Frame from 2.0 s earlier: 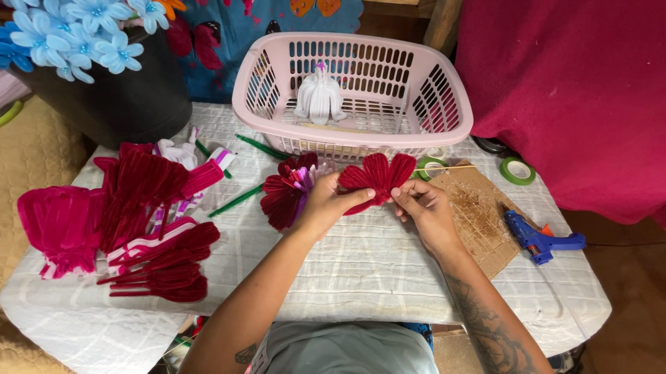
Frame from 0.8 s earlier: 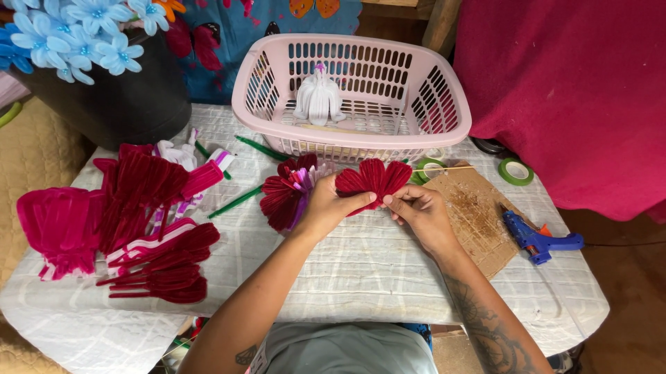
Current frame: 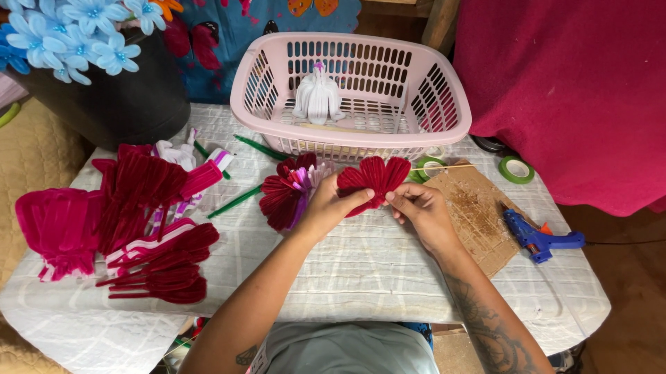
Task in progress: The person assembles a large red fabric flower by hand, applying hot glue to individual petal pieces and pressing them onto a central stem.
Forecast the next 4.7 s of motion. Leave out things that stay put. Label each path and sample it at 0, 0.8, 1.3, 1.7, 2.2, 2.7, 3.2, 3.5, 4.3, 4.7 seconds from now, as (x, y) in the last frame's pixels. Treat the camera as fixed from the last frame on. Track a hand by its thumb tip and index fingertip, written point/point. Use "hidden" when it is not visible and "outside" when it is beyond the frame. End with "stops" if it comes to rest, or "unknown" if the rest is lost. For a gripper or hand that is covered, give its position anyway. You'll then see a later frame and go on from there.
right hand: (385, 195)/(386, 199) (385, 193)/(386, 202) (386, 191)/(386, 201) (388, 193)/(386, 200) (381, 205)/(379, 197) (375, 209)/(380, 199) (376, 210)/(375, 194) (370, 209)/(368, 200) (384, 199)/(381, 194) (386, 196)/(383, 194)

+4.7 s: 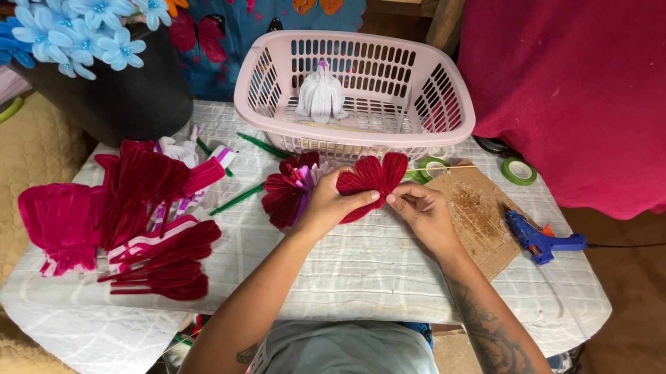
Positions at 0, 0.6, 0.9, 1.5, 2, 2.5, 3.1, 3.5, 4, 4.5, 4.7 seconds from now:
left hand: (382, 198)/(366, 183) (382, 198)/(368, 183) (384, 199)/(369, 184) (379, 192)/(366, 182) (380, 190)/(371, 184) (384, 185)/(377, 191) (386, 185)/(378, 195) (385, 185)/(377, 192) (376, 183)/(371, 182) (376, 186)/(372, 177) (372, 183)/(370, 174)

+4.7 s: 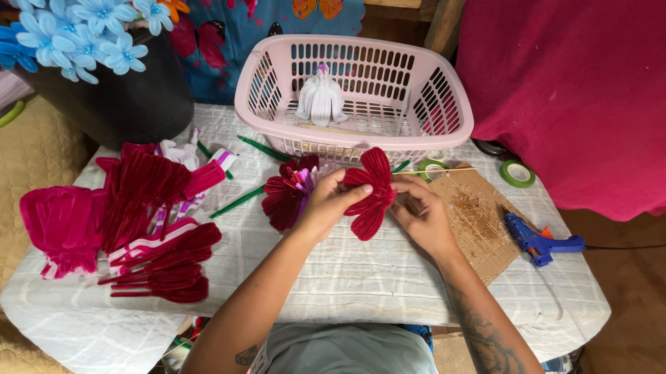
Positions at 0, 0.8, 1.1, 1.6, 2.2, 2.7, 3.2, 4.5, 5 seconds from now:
red fabric flower of joined petals: (371, 194) (368, 204) (373, 211) (372, 218) (372, 218) (389, 227) (428, 233) (459, 238) (458, 238)
blue hot glue gun: (538, 242) (538, 242) (538, 242) (540, 246) (554, 240) (599, 223) (618, 223) (553, 228) (550, 229)
left hand: (371, 184)/(370, 176) (371, 187)/(368, 185) (380, 194)/(379, 183) (381, 198)/(380, 190) (380, 197)/(380, 188) (393, 211)/(391, 200) (437, 207)/(431, 202) (440, 222)/(442, 208) (441, 226)/(444, 215)
right hand: (388, 204)/(386, 185) (415, 202)/(411, 183) (544, 221)/(521, 197) (567, 267)/(546, 234) (554, 253)/(553, 239) (583, 232)/(569, 237) (597, 242)/(568, 232) (533, 243)/(525, 243) (530, 243)/(522, 244)

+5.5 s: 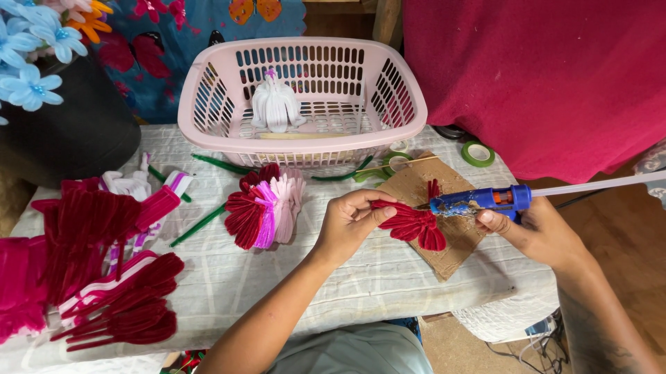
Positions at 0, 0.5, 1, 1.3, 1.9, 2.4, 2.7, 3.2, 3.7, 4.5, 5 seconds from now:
red fabric flower of joined petals: (411, 221) (411, 222) (411, 222) (411, 222) (411, 222) (411, 221) (410, 221) (408, 221) (375, 198) (268, 187) (347, 170)
blue hot glue gun: (483, 202) (485, 203) (489, 203) (489, 204) (494, 204) (501, 204) (504, 203) (506, 204) (507, 205) (472, 220) (472, 220)
left hand: (393, 212)/(395, 201) (393, 211)/(396, 201) (393, 212)/(396, 202) (393, 212)/(396, 202) (392, 211)/(395, 201) (392, 211)/(395, 201) (391, 210)/(394, 200) (390, 210)/(391, 200) (351, 184)/(351, 173) (260, 138)/(263, 130) (354, 127)/(337, 72)
right hand: (480, 218)/(476, 219) (482, 218)/(478, 221) (481, 217)/(477, 221) (482, 218)/(479, 224) (484, 218)/(484, 229) (484, 219)/(486, 230) (487, 218)/(484, 225) (489, 219)/(491, 232) (495, 216)/(495, 202) (492, 225)/(467, 185) (272, 241)/(270, 228)

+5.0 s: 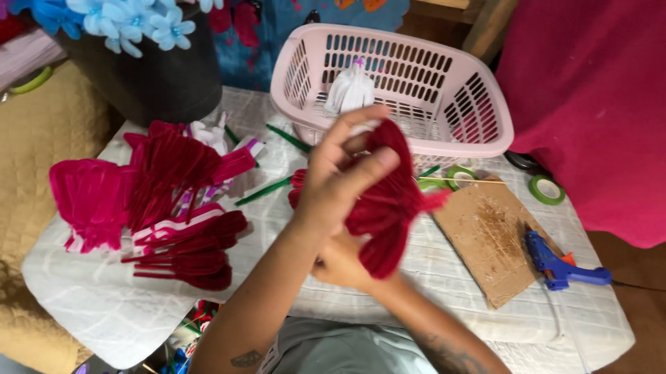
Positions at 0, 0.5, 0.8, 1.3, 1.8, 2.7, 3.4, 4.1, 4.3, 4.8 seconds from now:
red fabric flower of joined petals: (387, 201) (445, 236) (423, 226) (322, 194) (320, 218) (327, 222) (335, 229) stops
single red petal with stalk: hidden (245, 218) (289, 208) (425, 230) (410, 225) (390, 251) (392, 198) (378, 202) (374, 210) (381, 203)
left hand: (398, 161)/(382, 107) (466, 208)/(473, 161) (440, 193)/(446, 148) (317, 154)/(306, 119) (318, 186)/(312, 158) (333, 193)/(333, 166) (348, 202)/(347, 186) (350, 203)/(351, 191) (345, 200)/(347, 189) (352, 205)/(352, 192)
right hand: (299, 255)/(297, 243) (247, 228)/(250, 200) (296, 225)/(303, 199) (424, 225)/(427, 226) (410, 242)/(411, 198) (393, 261)/(387, 249) (383, 198)/(384, 194) (374, 208)/(381, 201) (371, 216)/(372, 211) (380, 206)/(385, 199)

